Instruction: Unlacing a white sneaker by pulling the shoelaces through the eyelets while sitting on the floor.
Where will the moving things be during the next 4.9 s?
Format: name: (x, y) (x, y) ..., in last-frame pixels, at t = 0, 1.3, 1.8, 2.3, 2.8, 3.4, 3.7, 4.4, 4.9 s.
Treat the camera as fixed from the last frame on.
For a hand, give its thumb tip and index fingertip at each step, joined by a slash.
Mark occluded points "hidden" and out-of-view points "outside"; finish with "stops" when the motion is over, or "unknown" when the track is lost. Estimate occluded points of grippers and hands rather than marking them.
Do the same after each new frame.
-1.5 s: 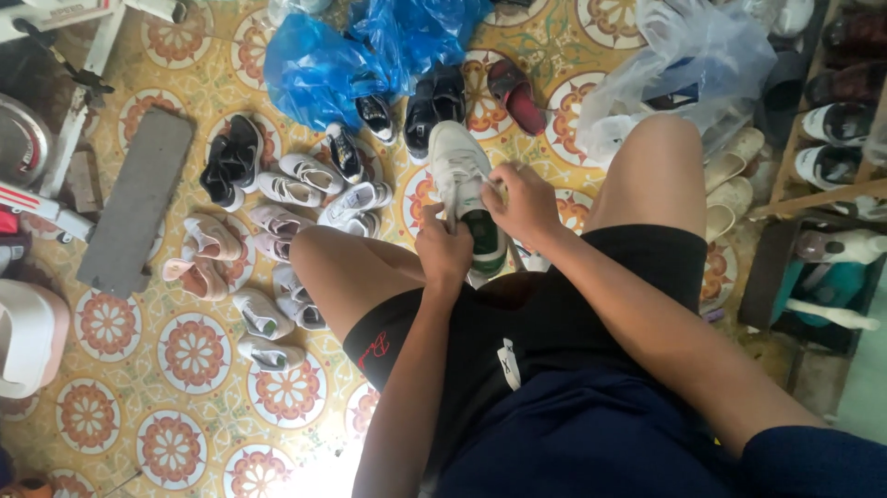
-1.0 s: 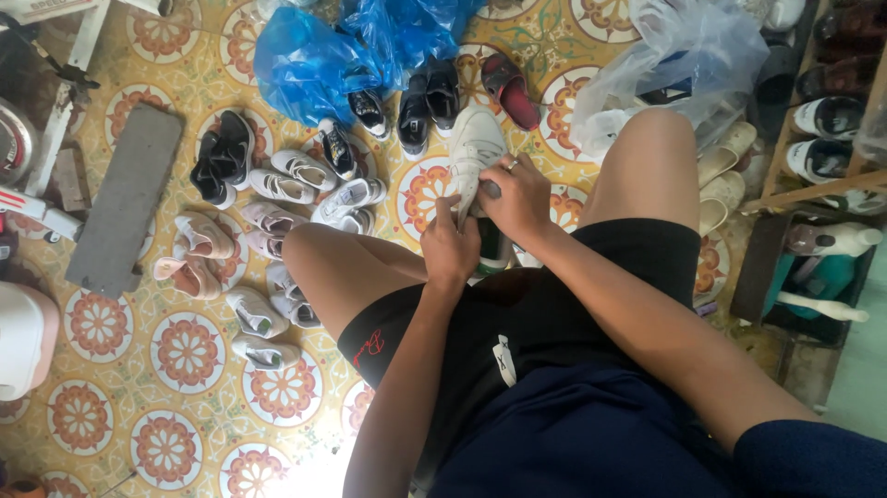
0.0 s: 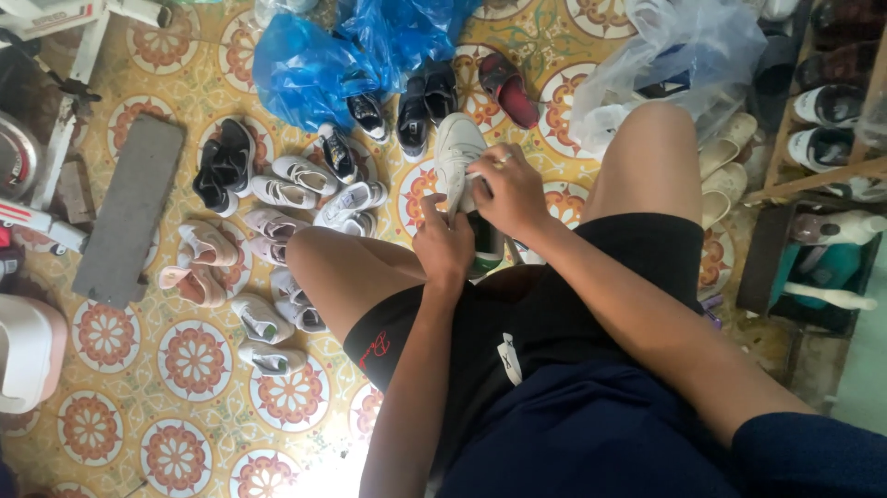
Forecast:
white sneaker with green insole: (463, 173) (442, 167) (449, 178) (395, 166) (433, 161) (454, 175) (460, 180) (476, 204) (485, 200)
white shoelace: (463, 160) (444, 154) (467, 161) (390, 149) (442, 154) (462, 161) (471, 165) (563, 81) (499, 184)
left hand: (455, 220)/(442, 202) (443, 215)/(425, 196) (431, 213)/(411, 196) (393, 213)/(367, 200) (423, 211)/(404, 194) (441, 216)/(424, 196) (444, 217)/(428, 197) (453, 226)/(440, 202) (456, 224)/(442, 200)
right hand: (476, 181)/(472, 174) (457, 185)/(461, 174) (479, 163)/(487, 169) (522, 146)/(525, 147) (461, 168)/(466, 163) (472, 175)/(475, 169) (468, 171)/(471, 165) outside (535, 138)/(536, 128)

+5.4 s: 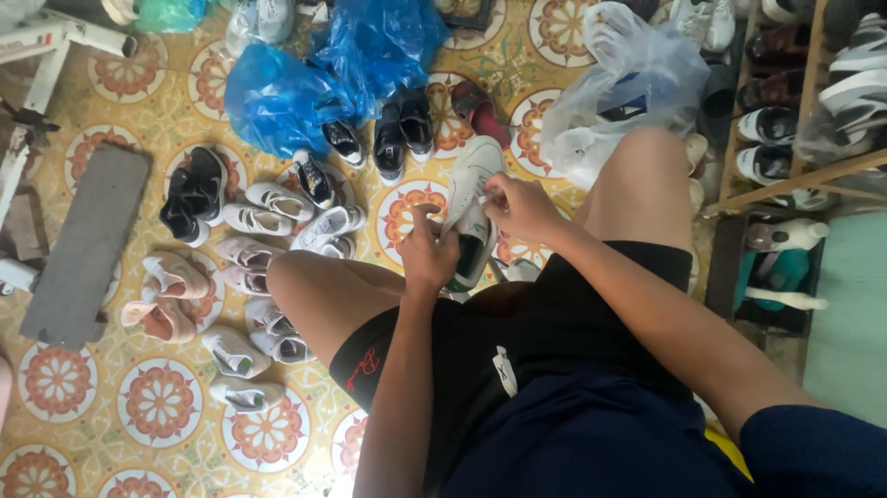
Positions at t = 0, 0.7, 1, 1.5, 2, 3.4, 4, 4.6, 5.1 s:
white sneaker with green insole: (473, 205) (490, 216) (474, 188) (464, 178) (472, 174) (471, 181) (408, 171) (483, 187) (478, 193)
white shoelace: (482, 194) (446, 147) (481, 169) (475, 183) (494, 193) (515, 169) (438, 156) (501, 192) (525, 178)
left hand: (451, 237)/(435, 215) (457, 240)/(445, 210) (450, 230)/(433, 210) (444, 230)/(430, 220) (447, 223)/(432, 214) (441, 224)/(421, 209) (402, 226)/(395, 231) (465, 233)/(454, 211) (460, 230)/(445, 207)
right hand: (487, 210)/(491, 194) (452, 98)/(443, 73) (486, 184)/(493, 179) (484, 201)/(494, 202) (511, 189)/(506, 192) (572, 145)/(574, 137) (664, 139)/(689, 122) (490, 204)/(502, 196) (558, 164)/(573, 149)

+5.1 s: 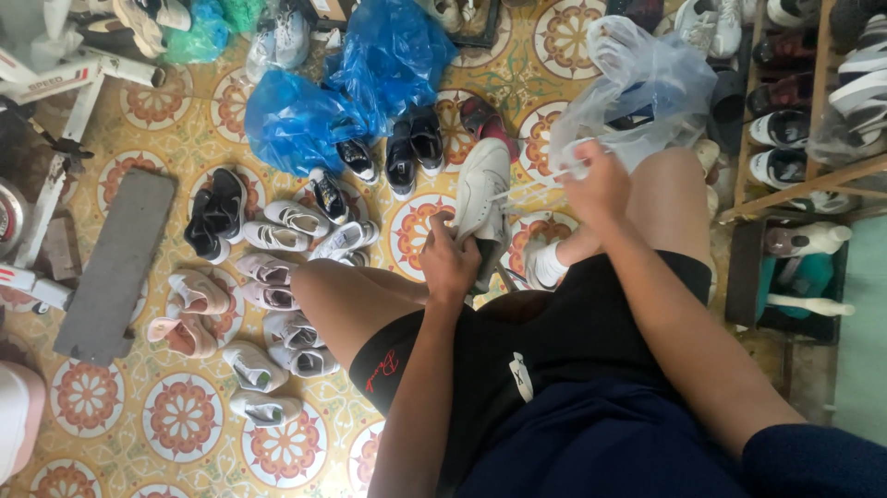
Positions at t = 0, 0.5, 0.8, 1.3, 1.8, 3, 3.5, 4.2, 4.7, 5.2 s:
white sneaker with green insole: (482, 203) (517, 215) (531, 216) (528, 209) (536, 229) (511, 211) (522, 215) (483, 232) (468, 237) (466, 241)
white shoelace: (529, 188) (591, 156) (563, 175) (514, 221) (512, 162) (514, 200) (528, 210) (506, 215) (495, 227) (495, 236)
left hand: (465, 240)/(450, 217) (490, 250)/(485, 216) (500, 249)/(502, 217) (500, 254)/(501, 221) (499, 256)/(510, 226) (481, 246)/(472, 217) (473, 237)/(480, 207) (497, 255)/(502, 253) (491, 253)/(492, 253) (485, 263)/(496, 262)
right hand: (562, 173)/(577, 159) (640, 94)/(663, 83) (558, 113)/(548, 90) (410, 198)/(413, 196) (480, 83)/(476, 77) (522, 214)/(525, 207) (533, 219)/(540, 198) (501, 197)/(518, 185) (514, 248)/(495, 233) (511, 257)/(500, 247)

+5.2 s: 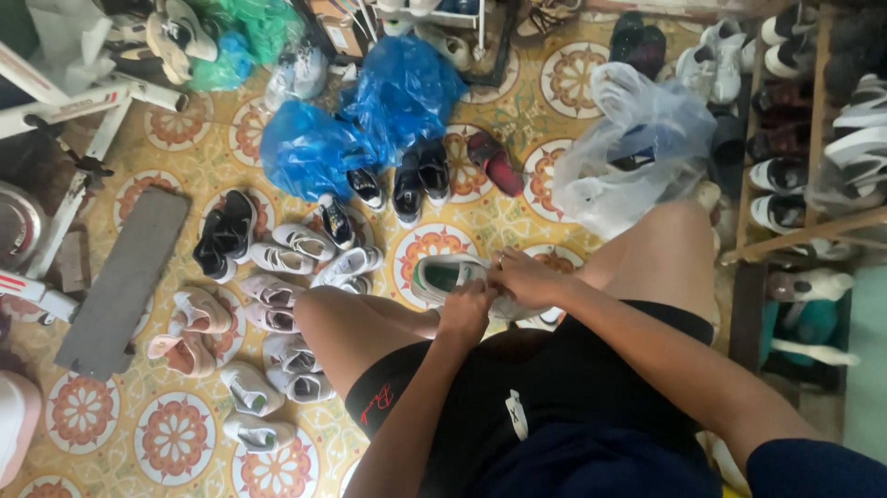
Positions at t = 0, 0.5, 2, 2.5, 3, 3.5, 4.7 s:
white sneaker with green insole: (464, 278) (497, 283) (506, 290) (484, 285) (498, 297) (519, 299) (485, 287)
white shoelace: (493, 274) (519, 257) (536, 247) (495, 284) (503, 280) (547, 272) (507, 279)
left hand: (482, 301)/(493, 300) (487, 300)/(503, 297) (498, 303)/(500, 303) (494, 297)/(494, 304) (491, 304)/(500, 305) (500, 321)/(511, 318) (504, 305)/(511, 297)
right hand: (509, 296)/(498, 286) (524, 231)/(520, 230) (556, 210)/(553, 209) (504, 294)/(498, 290) (509, 276)/(511, 275) (565, 214)/(572, 196) (502, 283)/(515, 277)

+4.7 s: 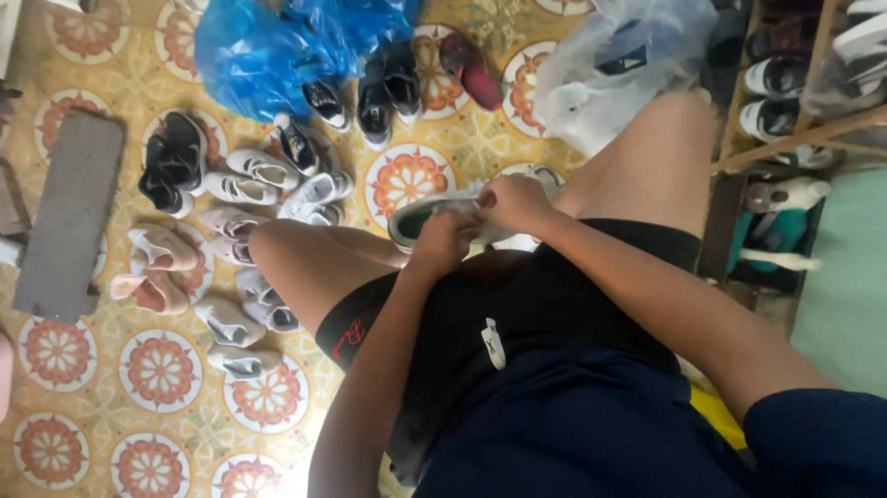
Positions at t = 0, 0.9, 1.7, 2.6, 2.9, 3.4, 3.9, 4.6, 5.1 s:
white sneaker with green insole: (455, 219) (473, 216) (474, 193) (476, 176) (475, 173) (456, 199) (439, 185) (422, 182) (409, 169)
white shoelace: (478, 210) (472, 212) (456, 205) (461, 190) (458, 187) (444, 214) (439, 206) (413, 245) (426, 216)
left hand: (475, 237)/(482, 228) (474, 249)/(476, 241) (438, 198)/(440, 193) (449, 205)/(451, 194) (448, 202)/(447, 191) (412, 195)/(411, 191) (404, 192)/(404, 185) (378, 185)/(377, 182) (376, 180)/(374, 174)
right hand: (473, 214)/(487, 208) (473, 220)/(476, 223) (472, 224)/(484, 228) (463, 206)/(465, 205) (457, 199)/(461, 203) (476, 272)/(499, 272) (463, 266)/(475, 276) (426, 335)/(462, 332) (460, 276)/(477, 297)

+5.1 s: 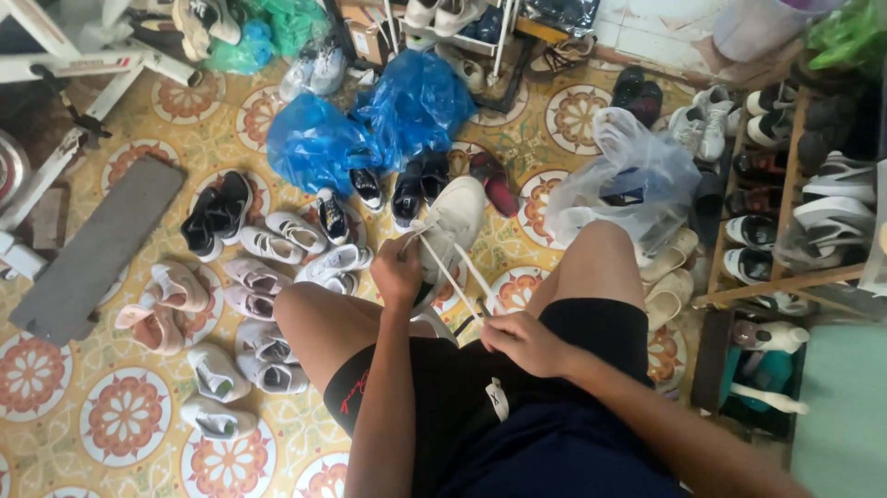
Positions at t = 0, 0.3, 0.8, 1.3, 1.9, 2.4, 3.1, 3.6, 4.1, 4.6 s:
white sneaker with green insole: (445, 235) (428, 239) (458, 229) (483, 232) (479, 262) (472, 264) (486, 283) (470, 282) (462, 285) (462, 290)
white shoelace: (459, 274) (475, 280) (489, 246) (482, 234) (489, 262) (487, 266) (494, 275) (489, 272) (484, 280) (488, 287)
left hand: (416, 240)/(415, 235) (393, 241)/(391, 238) (435, 241)/(434, 233) (460, 252)/(461, 244) (488, 292)/(481, 273) (485, 284)/(486, 283) (481, 302)/(488, 300) (473, 302)/(485, 297) (471, 302)/(479, 299) (479, 305)/(481, 306)
right hand: (481, 331)/(494, 353) (516, 377)/(535, 380) (517, 244)/(522, 239) (480, 247)/(484, 242) (491, 260)/(492, 261) (487, 264)/(490, 259) (513, 271)/(493, 262) (501, 263)/(490, 255) (506, 297)/(492, 288) (500, 303)/(494, 295)

